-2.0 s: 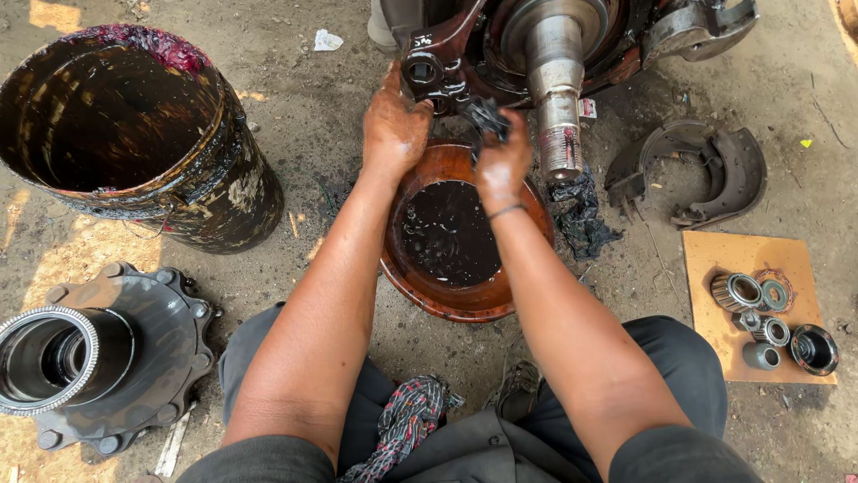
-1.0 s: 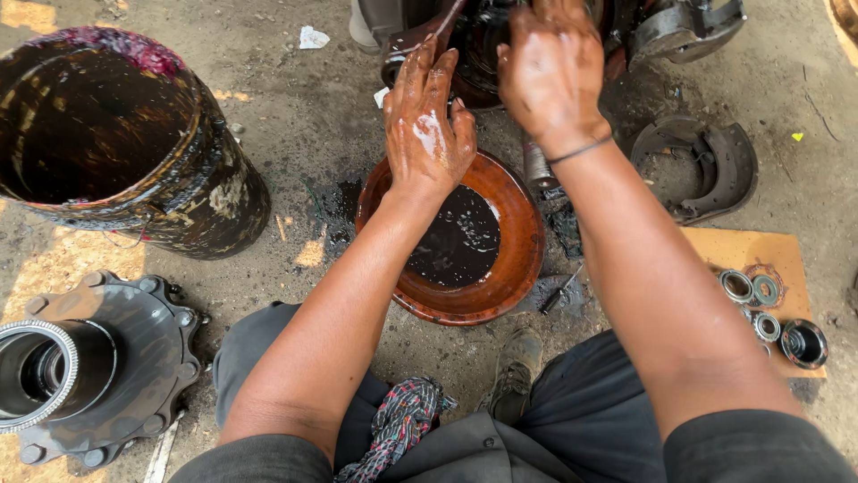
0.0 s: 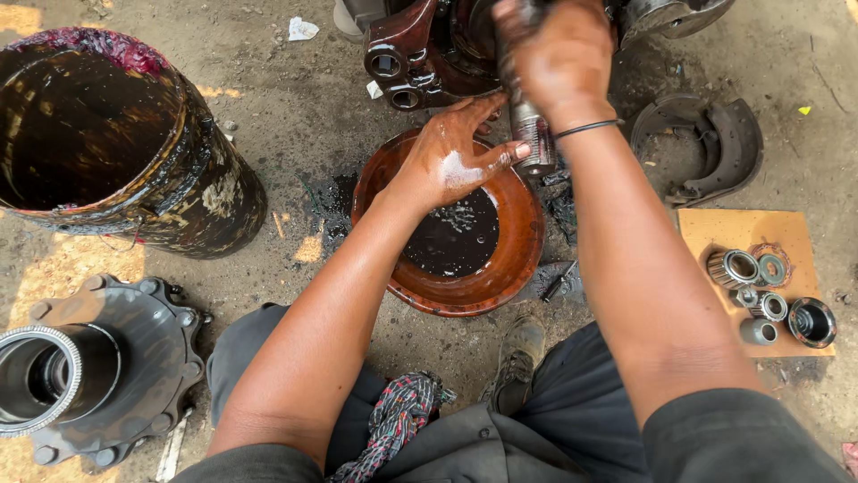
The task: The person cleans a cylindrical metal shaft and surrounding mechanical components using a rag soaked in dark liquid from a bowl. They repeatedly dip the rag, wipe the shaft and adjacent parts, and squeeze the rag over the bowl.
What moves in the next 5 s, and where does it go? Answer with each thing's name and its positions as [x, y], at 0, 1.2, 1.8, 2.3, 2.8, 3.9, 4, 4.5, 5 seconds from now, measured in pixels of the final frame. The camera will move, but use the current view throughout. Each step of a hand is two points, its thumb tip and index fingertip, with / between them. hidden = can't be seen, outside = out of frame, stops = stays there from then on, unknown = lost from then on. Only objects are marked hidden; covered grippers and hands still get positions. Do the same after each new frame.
dark soaked rag: [531, 13] [558, 22] [513, 30] [580, 36] [510, 32] [561, 39] [569, 37] [497, 144] hidden
left hand: [529, 154]/[498, 95] [528, 151]/[497, 112] [526, 156]/[498, 120] [527, 153]/[503, 120] [529, 161]/[506, 129] [526, 156]/[505, 124] [522, 153]/[503, 122] [534, 185]/[492, 95] [526, 202]/[484, 107]
right hand: [504, 18]/[554, 15] [530, 21]/outside [484, 42]/[528, 17] [538, 24]/[526, 28] [467, 61]/[523, 24] [530, 38]/[546, 21] [544, 36]/[548, 15] [557, 111]/[521, 104] [469, 232]/[476, 237]

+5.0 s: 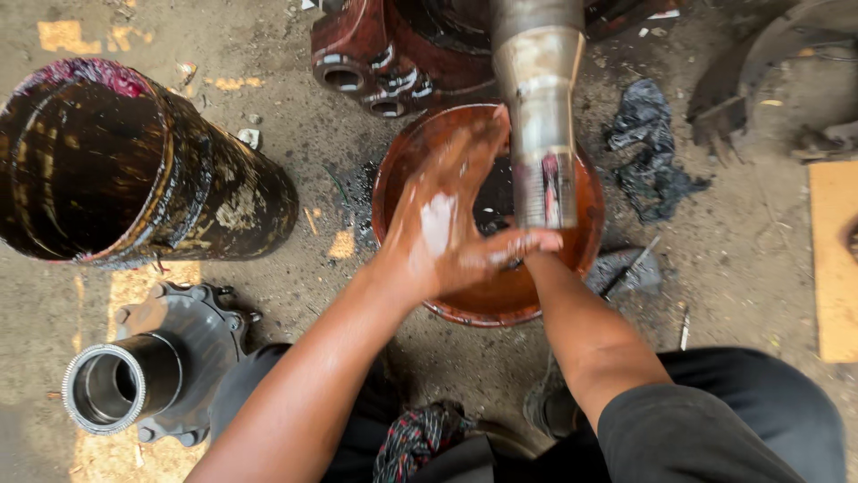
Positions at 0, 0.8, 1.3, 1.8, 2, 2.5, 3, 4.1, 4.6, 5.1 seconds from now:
dark soaked rag: hidden hidden [477, 169] [489, 62] outside outside outside outside outside outside
left hand: [552, 252]/[490, 109] [537, 259]/[490, 110] [480, 187]/[462, 144] [475, 96]/[460, 40] outside outside outside [504, 70]/outside [507, 38]/outside [501, 47]/outside
right hand: [516, 212]/[525, 215] [489, 226]/[494, 223] [505, 158]/[496, 148] [658, 91]/[658, 90] outside outside outside unknown

